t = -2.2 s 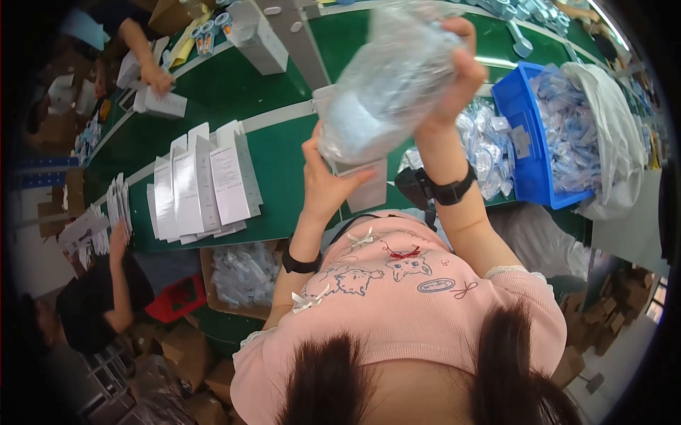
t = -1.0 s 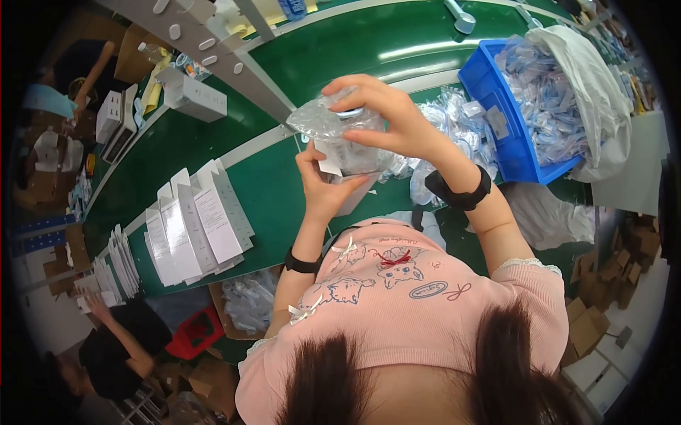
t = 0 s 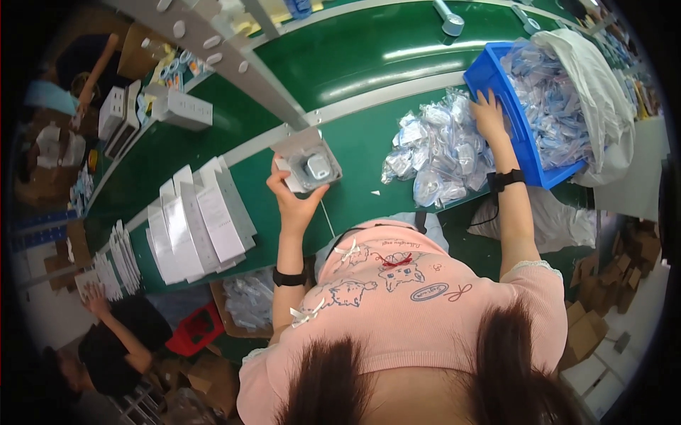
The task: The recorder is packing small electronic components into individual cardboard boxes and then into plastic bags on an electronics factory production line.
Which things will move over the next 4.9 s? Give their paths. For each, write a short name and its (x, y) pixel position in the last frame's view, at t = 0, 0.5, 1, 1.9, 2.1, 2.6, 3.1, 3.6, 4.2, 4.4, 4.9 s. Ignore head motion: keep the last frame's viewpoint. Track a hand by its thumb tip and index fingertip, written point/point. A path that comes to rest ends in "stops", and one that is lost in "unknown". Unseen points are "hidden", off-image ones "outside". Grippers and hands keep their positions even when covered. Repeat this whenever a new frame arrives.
white cardboard box: (309, 163) (300, 165) (303, 160) (306, 163) (308, 159) (301, 164) (303, 164) (290, 156) (297, 158) (300, 159) (305, 163)
small clear accessory bag: hidden (426, 113) (335, 147) (339, 155) (315, 169) (304, 174) (369, 150) (299, 158) (307, 161) (307, 164) (314, 167)
left hand: (329, 184)/(290, 170) (310, 185)/(300, 176) (295, 187)/(297, 184) (301, 179)/(293, 176) (295, 166)/(287, 168) (284, 168)/(279, 172) (299, 179)/(293, 176) (289, 163)/(283, 168) (290, 168)/(285, 171) (292, 168)/(287, 170) (237, 200)/(209, 188)
right hand: (482, 111)/(476, 101) (432, 118)/(435, 82) (339, 153)/(336, 132) (344, 153)/(345, 139) (330, 167)/(327, 154) (323, 179)/(316, 179) (377, 143)/(376, 135) (316, 178)/(306, 174) (332, 186)/(324, 175) (330, 191)/(321, 181) (329, 185)/(312, 142)

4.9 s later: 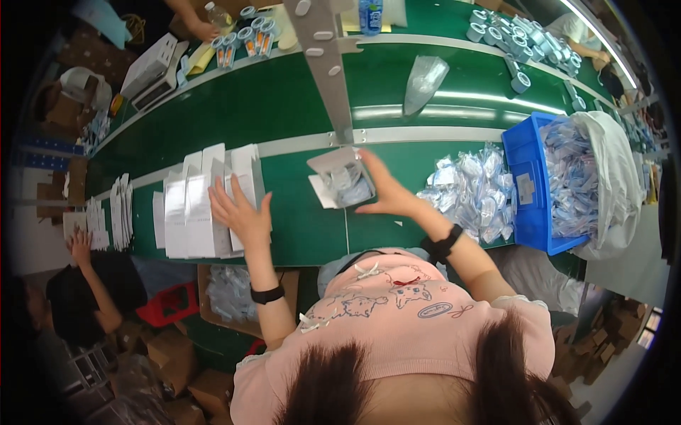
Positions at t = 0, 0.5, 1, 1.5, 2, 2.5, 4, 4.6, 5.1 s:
white cardboard box: (342, 178) (410, 53) (331, 53) (331, 53) (331, 53) (331, 53) hidden hidden hidden
small clear accessory bag: (349, 185) (422, 52) (336, 41) hidden hidden hidden hidden hidden hidden
white cardboard box: (245, 197) (320, 213) (324, 221) (345, 200) (389, 216) (369, 153) (351, 163) (399, 87) (268, 84)
bubble-wrapped blue handheld fan: (425, 84) (404, 83) (390, 82) (417, 82) (436, 160) (381, 166) hidden hidden hidden
small clear accessory bag: hidden hidden hidden hidden hidden hidden (351, 170) (409, 97) hidden
white cardboard box: hidden (250, 197) (250, 197) (250, 197) (250, 197) (250, 197) (250, 197) (255, 198) (315, 208)
left hand: (264, 196)/(240, 177) (334, 239)/(318, 203) (330, 210)/(311, 189) (357, 213)/(339, 175) (400, 208)/(368, 179) (384, 187)/(343, 164) (338, 161)/(330, 160) (271, 220)/(259, 188) (316, 205)/(285, 183)
right hand: (359, 206)/(357, 162) (396, 74)/(415, 53) (387, 74)/(397, 43) (435, 64)/(434, 56) (497, 124)/(483, 116) (453, 151)/(459, 138) (367, 186)/(361, 175) (393, 119)/(409, 83) (356, 98)/(368, 66)

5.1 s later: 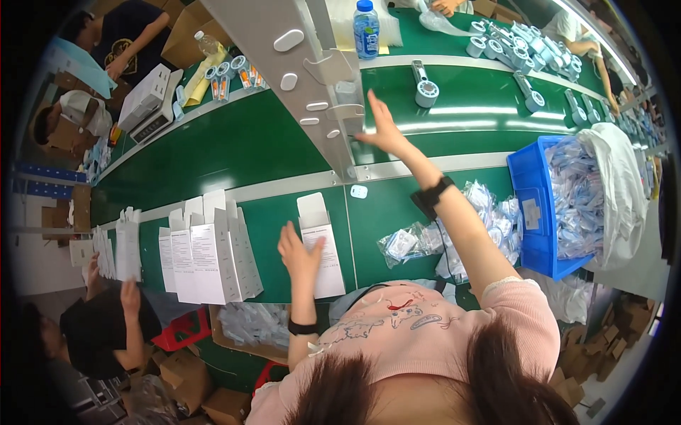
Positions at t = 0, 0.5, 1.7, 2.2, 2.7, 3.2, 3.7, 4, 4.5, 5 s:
white cardboard box: (321, 250) (329, 257) (360, 256) (358, 250) (365, 263) (369, 319) (382, 319) (395, 292) (391, 267) (378, 240)
bubble-wrapped blue handheld fan: hidden hidden (457, 125) (472, 168) (436, 200) (416, 235) (404, 243) (413, 226) (426, 197) (397, 216)
left hand: (322, 245)/(289, 225) (336, 253)/(317, 221) (368, 267)/(361, 230) (364, 266)/(354, 225) (367, 286)/(340, 221) (366, 332)/(401, 234) (369, 329)/(402, 260) (377, 322)/(393, 237) (400, 265)/(360, 225) (392, 258)/(352, 240)
right hand: (356, 132)/(366, 97) (459, 143)/(455, 134) (449, 111)/(453, 89) (500, 141)/(505, 120) (455, 174)/(464, 140) (421, 231)/(425, 193) (425, 253)/(410, 198) (415, 213)/(415, 161) (480, 190)/(452, 149) (413, 226)/(410, 191)

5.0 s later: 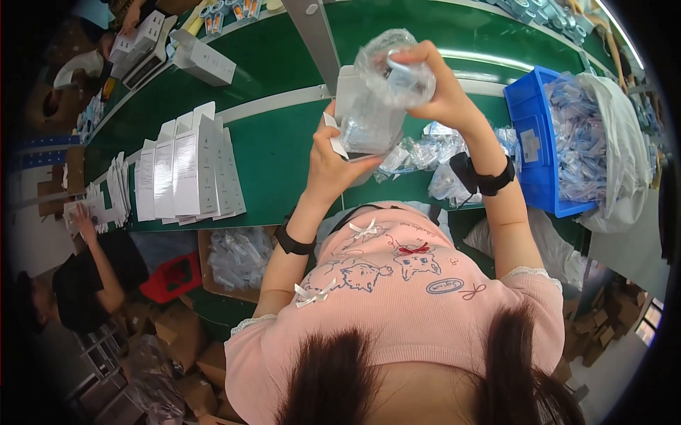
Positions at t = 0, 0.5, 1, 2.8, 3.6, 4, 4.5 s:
white cardboard box: (364, 127) (319, 118) (304, 139) (156, 88) stops
bubble-wrapped blue handheld fan: (383, 90) (329, 121) (319, 132) hidden hidden hidden hidden
left hand: (381, 158)/(337, 130) (350, 154)/(303, 132) (324, 150)/(311, 141) (305, 78)/(269, 63) (438, 181)/(393, 81) (440, 189)/(400, 94) (438, 179)/(394, 84)
right hand: (401, 105)/(396, 61) (402, 131)/(387, 107) (395, 162)/(388, 142) (458, 99)/(460, 82) (423, 146)/(417, 114) (432, 143)/(417, 116) (431, 131)/(413, 114)

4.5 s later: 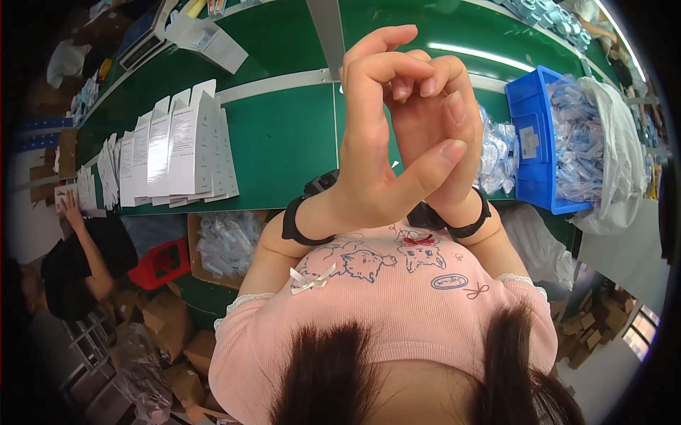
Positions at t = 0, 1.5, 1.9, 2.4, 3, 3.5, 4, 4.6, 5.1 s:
white cardboard box: (191, 143) (310, 129) (327, 135) (350, 135) (357, 131) (343, 135) (343, 139) (341, 136) (373, 159)
white cardboard box: hidden (162, 156) (166, 153) (282, 142) (286, 147) stops
white cardboard box: hidden (203, 157) (203, 157) (203, 157) (245, 144) (256, 151) stops
bubble-wrapped blue handheld fan: hidden hidden hidden (466, 14) (466, 14) (466, 14) (429, 16) (444, 29) (424, 67)
left hand: (452, 155)/(413, 56) (310, 159)/(293, 127) (181, 146)/(149, 129) (285, 149)/(246, 123) (258, 149)/(248, 115) (335, 137)/(306, 110) (349, 141)/(319, 118) (343, 139)/(308, 104) (377, 157)/(352, 114)
right hand: (449, 103)/(431, 86) (401, 138)/(395, 120) (363, 151)/(347, 122) (370, 138)/(339, 142) (367, 145)/(350, 132) (396, 81)/(387, 67) (418, 8)/outside (476, 10)/(466, 6) (519, 27)/(502, 16)

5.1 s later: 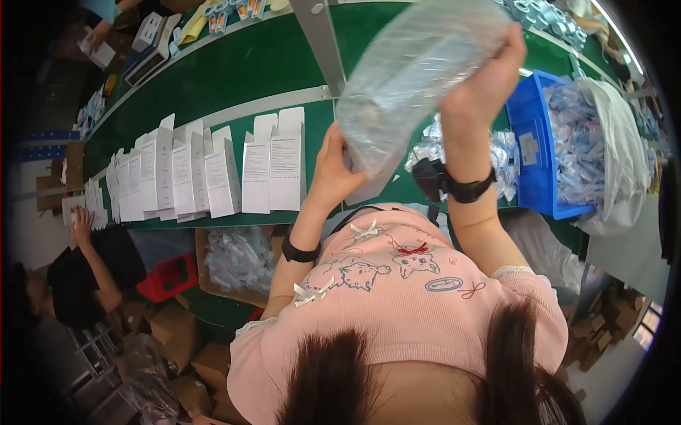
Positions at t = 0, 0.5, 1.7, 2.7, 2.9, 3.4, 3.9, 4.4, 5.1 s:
white cardboard box: (370, 175) (363, 109) (347, 128) outside outside outside stops
white cardboard box: (287, 163) (287, 163) (287, 163) (289, 157) (290, 158) (330, 149) (332, 164) (357, 116) (382, 161)
bubble-wrapped blue handheld fan: (415, 83) (401, 117) hidden hidden hidden hidden hidden hidden hidden
small clear accessory bag: hidden hidden (346, 139) outside outside outside outside hidden hidden
bubble-wrapped blue handheld fan: hidden hidden hidden outside outside (445, 30) (438, 51) (442, 52) (430, 110)
left hand: (376, 171)/(350, 130) (370, 146)/(321, 126) (337, 123)/(330, 117) (306, 164)/(291, 138) (307, 166)/(292, 139) (352, 167)/(337, 135) (337, 162)/(320, 137) (361, 151)/(339, 99) (384, 175)/(349, 131)
right hand: (510, 33)/(492, 24) (400, 108)/(398, 93) (376, 148)/(358, 140) (378, 9)/outside (346, 9)/outside (434, 30)/(442, 16) (446, 18)/(452, 18) (463, 27)/(455, 31) (445, 31)/(435, 41)

